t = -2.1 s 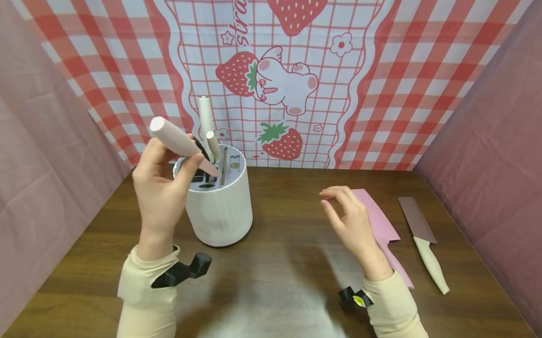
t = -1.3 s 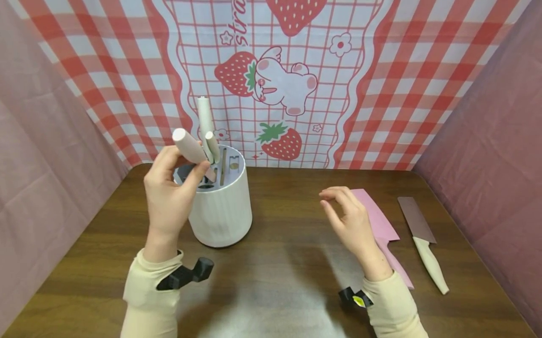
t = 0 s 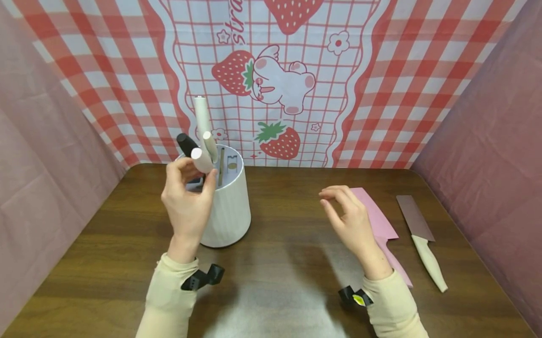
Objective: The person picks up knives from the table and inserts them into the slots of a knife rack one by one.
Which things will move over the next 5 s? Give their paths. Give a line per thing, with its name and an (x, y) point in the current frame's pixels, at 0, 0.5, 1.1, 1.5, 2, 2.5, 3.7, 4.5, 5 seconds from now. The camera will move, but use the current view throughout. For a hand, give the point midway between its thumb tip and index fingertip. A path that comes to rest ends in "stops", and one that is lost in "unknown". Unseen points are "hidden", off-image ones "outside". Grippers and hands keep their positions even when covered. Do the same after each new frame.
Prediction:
left hand: (211, 165) (216, 168) (216, 169) (215, 169) (213, 171) (213, 174) (249, 198) (265, 208) (272, 215)

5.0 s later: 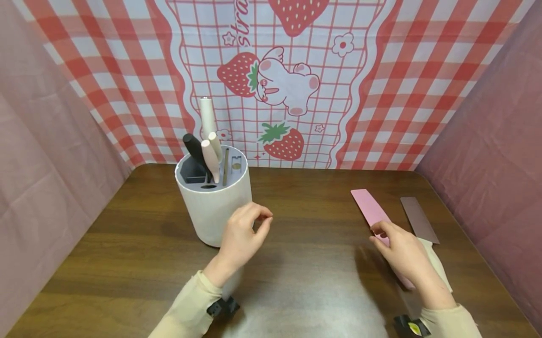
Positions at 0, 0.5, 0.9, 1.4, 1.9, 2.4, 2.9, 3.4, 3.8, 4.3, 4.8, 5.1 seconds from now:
large pink knife: (376, 216) (376, 216) (376, 216) (376, 216) (376, 216) (376, 216) (383, 231) (385, 228) (384, 224) (383, 219) (383, 212) (384, 210)
left hand: (276, 215) (282, 220) (281, 222) (284, 226) (287, 228) (290, 228) (293, 229) (295, 229) stops
right hand: (375, 233) (378, 235) (381, 244) (386, 248) (390, 254) (393, 256) (395, 257) (401, 247) (402, 242) (404, 233) (405, 222) (409, 218)

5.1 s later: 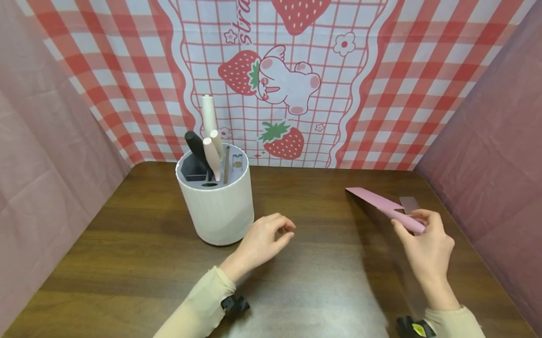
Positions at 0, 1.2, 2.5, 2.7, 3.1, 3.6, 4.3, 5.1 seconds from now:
large pink knife: (389, 207) (396, 200) (386, 210) (383, 211) (376, 214) (365, 214) (352, 212) (332, 210)
left hand: (298, 231) (302, 229) (300, 222) (300, 219) (303, 216) (308, 214) (321, 211) (327, 206)
right hand: (408, 217) (418, 196) (411, 182) (408, 182) (399, 184) (386, 183) (371, 182) (347, 183)

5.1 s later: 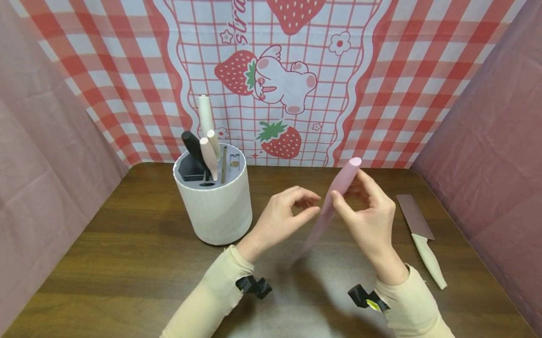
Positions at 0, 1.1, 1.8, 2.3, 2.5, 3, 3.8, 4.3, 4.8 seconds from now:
large pink knife: (329, 208) (323, 203) (322, 204) (320, 204) (320, 203) (319, 202) (320, 195) stops
right hand: (344, 181) (337, 185) (336, 185) (334, 184) (333, 185) (329, 184) (326, 182) (325, 184) (322, 186)

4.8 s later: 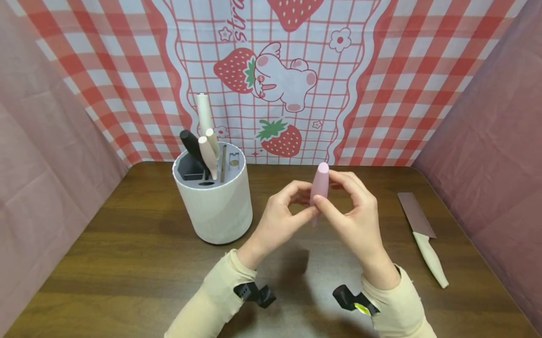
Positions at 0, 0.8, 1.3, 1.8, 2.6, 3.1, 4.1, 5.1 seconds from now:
large pink knife: (318, 194) (312, 199) (304, 199) (289, 191) (271, 181) (254, 164) (234, 133) (207, 113)
left hand: (323, 198) (321, 199) (312, 197) (298, 188) (277, 163) (256, 141) (226, 102) (190, 74)
right hand: (323, 185) (321, 189) (324, 190) (329, 194) (328, 196) (322, 201) (349, 209) (372, 228)

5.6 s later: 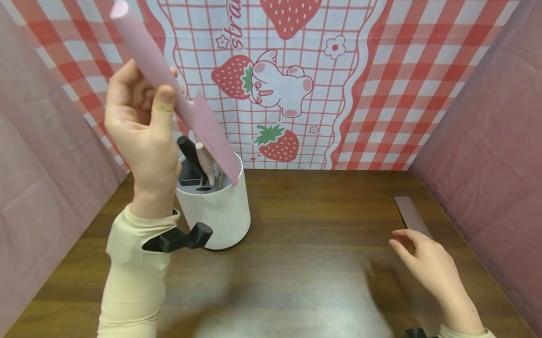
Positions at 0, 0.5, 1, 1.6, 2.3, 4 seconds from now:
large pink knife: (191, 111) (188, 105) (185, 103) (189, 103) (194, 105) (211, 132)
left hand: (168, 72) (166, 69) (164, 65) (173, 66) (184, 72) (215, 112)
right hand: (394, 235) (410, 237) (417, 240) (421, 243) (423, 242) (432, 252)

